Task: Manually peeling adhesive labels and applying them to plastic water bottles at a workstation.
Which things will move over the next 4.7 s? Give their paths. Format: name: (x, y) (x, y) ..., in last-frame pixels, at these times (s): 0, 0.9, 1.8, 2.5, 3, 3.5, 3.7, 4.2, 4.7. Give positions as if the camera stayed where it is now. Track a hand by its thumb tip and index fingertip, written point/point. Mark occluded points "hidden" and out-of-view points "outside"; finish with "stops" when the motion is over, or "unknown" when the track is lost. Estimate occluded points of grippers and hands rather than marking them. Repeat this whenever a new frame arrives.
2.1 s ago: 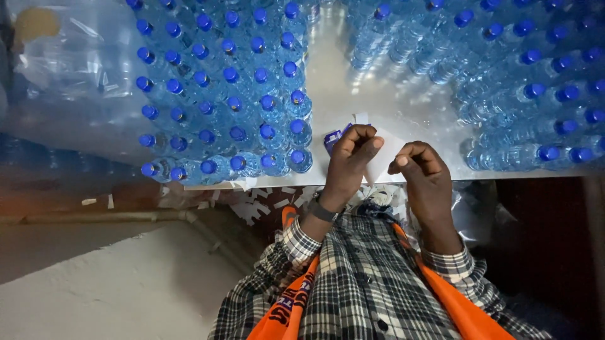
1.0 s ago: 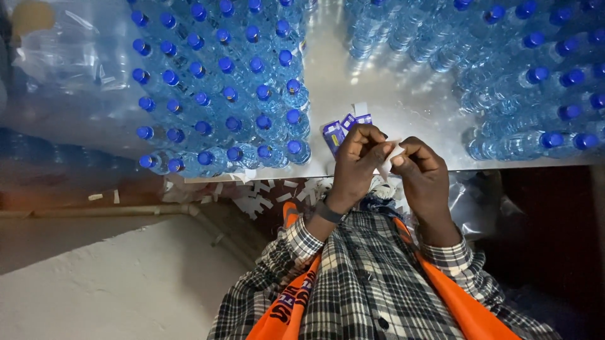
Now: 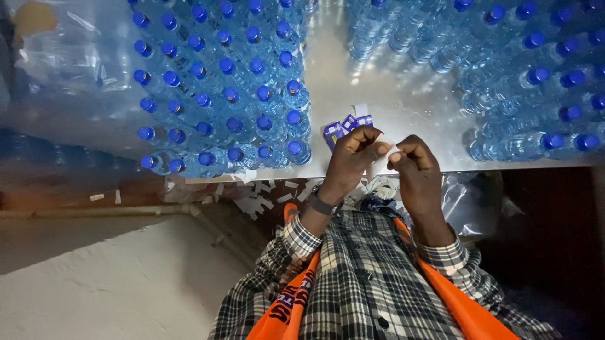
purple adhesive label: (384, 159) (377, 148) (398, 132) (412, 133) (402, 159) (400, 162) (400, 165) (407, 162) (398, 171)
left hand: (386, 144)/(384, 143) (380, 133)/(376, 133) (385, 143)/(382, 144) (388, 156)/(386, 151) (374, 143)/(373, 146) (393, 165)/(404, 153) (394, 159)/(403, 147) (400, 169)/(406, 154) (377, 150)/(388, 151)
right hand: (394, 153)/(394, 160) (390, 156)/(386, 155) (386, 166)/(386, 170) (400, 154)/(397, 159) (419, 171)/(418, 176) (405, 171)/(408, 163) (397, 176)/(410, 163) (406, 169)/(407, 166) (407, 170)/(408, 168)

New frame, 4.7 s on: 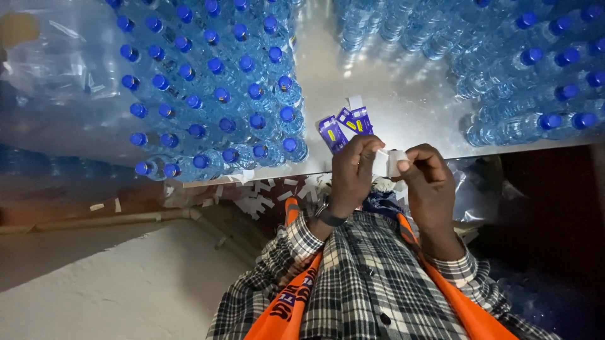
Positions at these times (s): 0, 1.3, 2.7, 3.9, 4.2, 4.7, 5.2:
purple adhesive label: (392, 162) (366, 160) (376, 130) (372, 127) (362, 139) (343, 133) (356, 129)
clear water bottle with blue cap: hidden hidden (364, 107) (362, 114) (355, 123) (343, 120) (347, 112)
left hand: (370, 143)/(382, 143) (312, 90)/(286, 70) (349, 137)/(347, 143) (348, 140)/(342, 132) (343, 112)/(357, 114) (323, 110)/(363, 103) (358, 111)/(347, 95)
right hand: (401, 161)/(403, 159) (423, 146)/(429, 139) (381, 135)/(382, 139) (380, 126)/(362, 131) (372, 134)/(355, 143) (381, 151)/(361, 154) (373, 148)/(358, 137)

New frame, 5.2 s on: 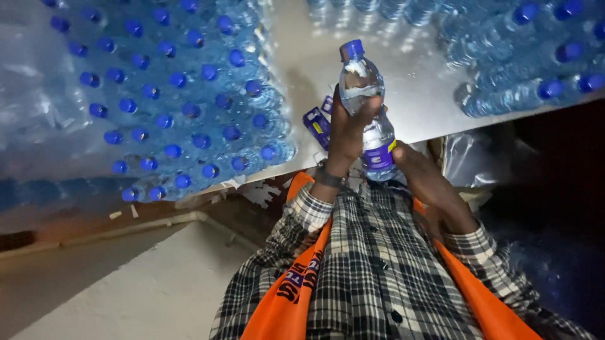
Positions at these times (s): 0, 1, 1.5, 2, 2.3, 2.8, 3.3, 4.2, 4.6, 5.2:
purple adhesive label: (379, 155) (351, 51) outside stops
clear water bottle with blue cap: (367, 111) outside outside stops
purple adhesive label: (324, 114) (324, 114) (324, 114) (324, 114) (324, 114) (324, 114) (393, 99) (414, 154) (418, 155) (390, 138)
clear water bottle with blue cap: hidden hidden hidden hidden (439, 131) (490, 157) (452, 115) stops
left hand: (378, 101)/(367, 79) (354, 178)/(352, 165) (350, 172)/(343, 156) (361, 176)/(364, 162) (391, 161)/(389, 152) (416, 134)/(423, 132) (394, 117)/(399, 112) (398, 143)/(404, 144) (409, 153)/(414, 151) (377, 131)/(380, 125)
right hand: (391, 145)/(375, 128) outside outside unknown

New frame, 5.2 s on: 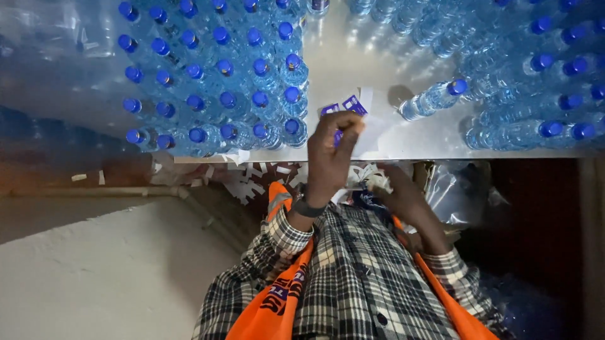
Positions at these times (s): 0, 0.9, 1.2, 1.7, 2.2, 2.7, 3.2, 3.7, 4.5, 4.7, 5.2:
purple adhesive label: (369, 132) hidden (414, 145) hidden (419, 85) (407, 120) (404, 118) (405, 113) (393, 118) (387, 119) (442, 123)
clear water bottle with blue cap: (432, 100) (432, 100) (432, 100) (432, 100) (364, 73) (376, 107) (380, 106) (381, 107) (371, 121) (364, 122) (387, 119)
left hand: (356, 122)/(359, 116) (368, 131)/(377, 127) (346, 150)/(344, 145) (375, 160)/(375, 153) (374, 92)/(354, 74) (362, 143)/(346, 137) (345, 144)/(340, 149) (349, 139)/(344, 146) (349, 144)/(342, 146) (358, 134)/(355, 131) (362, 152)/(362, 124)
right hand: (373, 184)/(380, 165) (395, 147)/(391, 143) (466, 142)/(466, 135) (389, 175)/(402, 139) (397, 143)/(403, 139) (377, 146)/(383, 146) (374, 144)/(377, 149) (369, 142)/(373, 143) (376, 139)/(362, 146) (372, 146)/(357, 156) (400, 138)/(365, 145)

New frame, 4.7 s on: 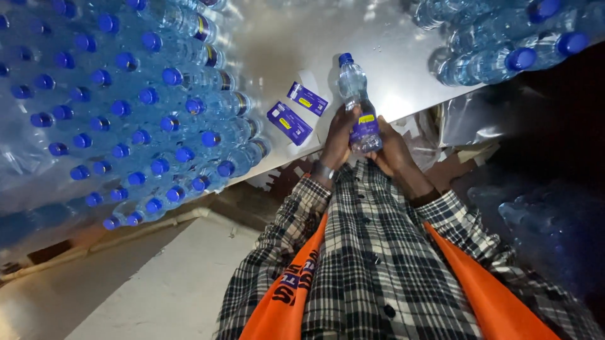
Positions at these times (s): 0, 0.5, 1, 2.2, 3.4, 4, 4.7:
purple adhesive label: (365, 127) (382, 145) (377, 158) hidden hidden hidden hidden
clear water bottle with blue cap: (358, 104) (373, 113) (367, 119) outside outside hidden hidden
purple adhesive label: (307, 99) (307, 99) (307, 99) (307, 99) (307, 99) (358, 82) (371, 143)
left hand: (362, 104)/(361, 98) (365, 129)/(365, 94) (390, 120)/(360, 93) (320, 179)/(319, 167) (316, 177)/(314, 171) (331, 173)/(326, 161) (375, 118)/(381, 114)
right hand: (382, 114)/(367, 126) (408, 109)/(369, 119) (346, 163)/(363, 130) outside outside (378, 92)/(388, 71) (389, 129)/(378, 130)

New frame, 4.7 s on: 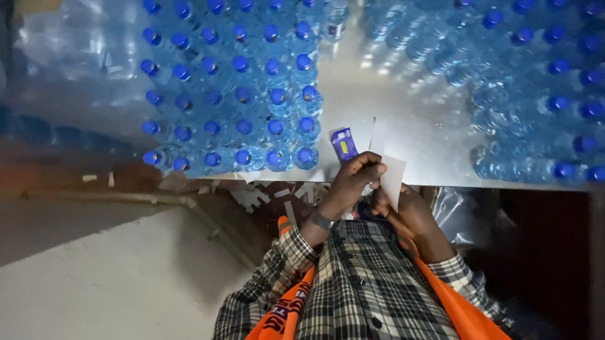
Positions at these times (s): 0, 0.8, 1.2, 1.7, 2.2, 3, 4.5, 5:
purple adhesive label: (391, 179) (418, 214) (420, 219) (427, 226) (433, 235) (458, 222) (455, 167) (548, 143)
left hand: (382, 166)/(386, 164) (396, 182)/(394, 168) (393, 191)/(401, 166) (388, 185)/(386, 184) (397, 191)/(387, 179) (399, 180)/(400, 184) (376, 148)/(379, 141) (449, 173)/(456, 139)
right hand: (390, 178)/(379, 178) (399, 186)/(394, 184) (390, 192)/(398, 183) (410, 193)/(407, 190) (405, 195)/(404, 198) (416, 193)/(414, 193) (407, 207)/(420, 193) (476, 174)/(485, 174)

